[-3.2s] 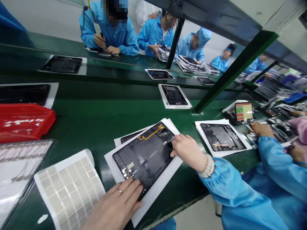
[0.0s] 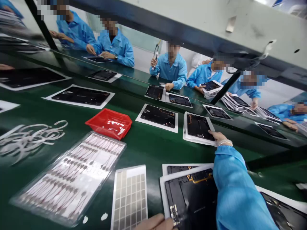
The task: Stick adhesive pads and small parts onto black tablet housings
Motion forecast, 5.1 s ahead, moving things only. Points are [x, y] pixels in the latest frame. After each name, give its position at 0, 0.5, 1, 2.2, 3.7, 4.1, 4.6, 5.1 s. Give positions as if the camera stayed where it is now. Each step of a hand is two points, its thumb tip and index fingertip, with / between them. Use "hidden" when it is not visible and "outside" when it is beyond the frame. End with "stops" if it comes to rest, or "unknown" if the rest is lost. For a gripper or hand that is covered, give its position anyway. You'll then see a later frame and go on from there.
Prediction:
black tablet housing on white paper: [198, 127] [217, 174] [210, 199] stops
sheet of grey adhesive pads: [130, 199] [130, 199] [130, 199] outside [135, 212] stops
right hand: [208, 129]/[207, 131] [222, 210]/[224, 196] outside [132, 182]/[133, 180] [192, 195]/[192, 203] [194, 194]/[194, 200] [205, 188]/[201, 189] [205, 189]/[202, 192]

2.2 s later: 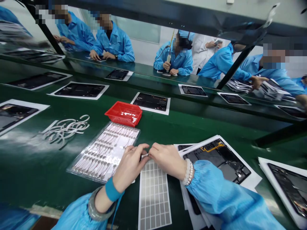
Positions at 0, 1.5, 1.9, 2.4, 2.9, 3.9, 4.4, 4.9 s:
sheet of grey adhesive pads: [154, 192] [156, 180] stops
left hand: [148, 154]/[150, 148] [187, 178]/[196, 177] [195, 184]/[200, 178] [206, 206]/[203, 179] [210, 206]/[204, 178] [198, 174]/[203, 174] [198, 174]/[201, 170] [201, 175]/[202, 174]
right hand: [150, 155]/[151, 155] [202, 166]/[202, 171] [204, 164]/[204, 169] [213, 160]/[210, 161] [213, 160]/[211, 163] stops

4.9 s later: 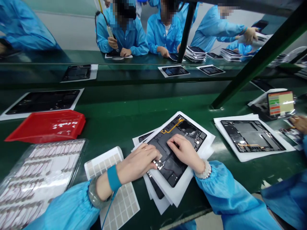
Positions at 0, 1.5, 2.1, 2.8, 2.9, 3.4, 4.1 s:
small coin motor with wires: hidden hidden outside [30, 202] [46, 204] [136, 162] [193, 135]
left hand: [157, 163]/[156, 163] [48, 165]/[44, 165] outside outside outside/[13, 198] [129, 201]/[137, 185] [150, 194]/[163, 185]
right hand: [169, 142]/[168, 146] [77, 197]/[89, 198] outside/[19, 225] [24, 213]/[39, 214] [33, 212]/[54, 212] [144, 184]/[146, 192] [194, 145]/[196, 146]

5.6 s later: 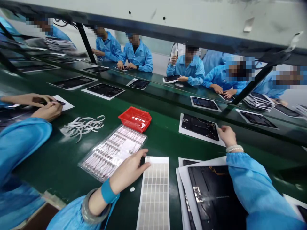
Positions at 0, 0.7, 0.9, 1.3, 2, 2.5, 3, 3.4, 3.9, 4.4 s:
sheet of grey adhesive pads: [154, 194] [150, 201] [148, 193] stops
small grey adhesive pad: hidden hidden [196, 162] [201, 193] [197, 202] stops
left hand: [149, 161]/[148, 151] [149, 161]/[149, 166] [158, 166]/[157, 159] [196, 205]/[199, 206] [189, 216]/[197, 213] [194, 214]/[197, 212] [192, 216]/[198, 214] [193, 215]/[199, 214] [197, 215]/[199, 214] [200, 219]/[201, 212]
right hand: [211, 125]/[212, 132] [162, 160]/[161, 163] [198, 162]/[198, 167] [206, 191]/[206, 198] [202, 199]/[201, 205] [202, 200]/[202, 205] [203, 200]/[203, 206] [219, 186]/[215, 188] [213, 185]/[213, 191] [212, 186]/[212, 191]

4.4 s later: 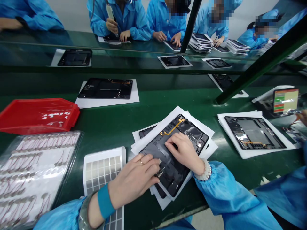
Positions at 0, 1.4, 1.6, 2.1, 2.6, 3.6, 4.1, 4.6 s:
small coin motor with wires: hidden hidden hidden hidden outside outside [32, 219] [141, 168]
left hand: [159, 177]/[158, 173] [147, 184]/[144, 177] [47, 172]/[59, 170] [55, 162]/[50, 167] outside outside outside/[17, 210] unknown
right hand: [166, 142]/[168, 147] [166, 145]/[168, 149] [165, 147]/[168, 147] [143, 155]/[151, 156] outside/[29, 220] outside [44, 216]/[54, 229] [167, 186]/[166, 191]

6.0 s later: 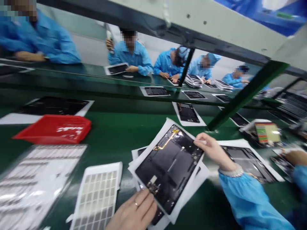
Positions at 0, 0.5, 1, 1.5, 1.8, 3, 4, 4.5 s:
black tablet housing on white paper: [170, 167] [138, 117] [126, 118] [125, 115] [117, 115] stops
sheet of grey adhesive pads: [97, 199] [97, 199] [104, 209] [103, 215] [104, 214] [106, 209] stops
left hand: [144, 210]/[157, 206] [87, 180]/[87, 162] [88, 180]/[95, 169] [93, 180]/[98, 178] [94, 178]/[97, 181] [134, 193]/[147, 187] [137, 195]/[148, 189] [147, 190]/[148, 190]
right hand: [195, 140]/[198, 141] [156, 109]/[158, 112] [103, 177]/[101, 176] [125, 128]/[125, 131] [110, 141]/[109, 144] [153, 175]/[152, 181] [152, 175]/[152, 181] [165, 163]/[163, 162]

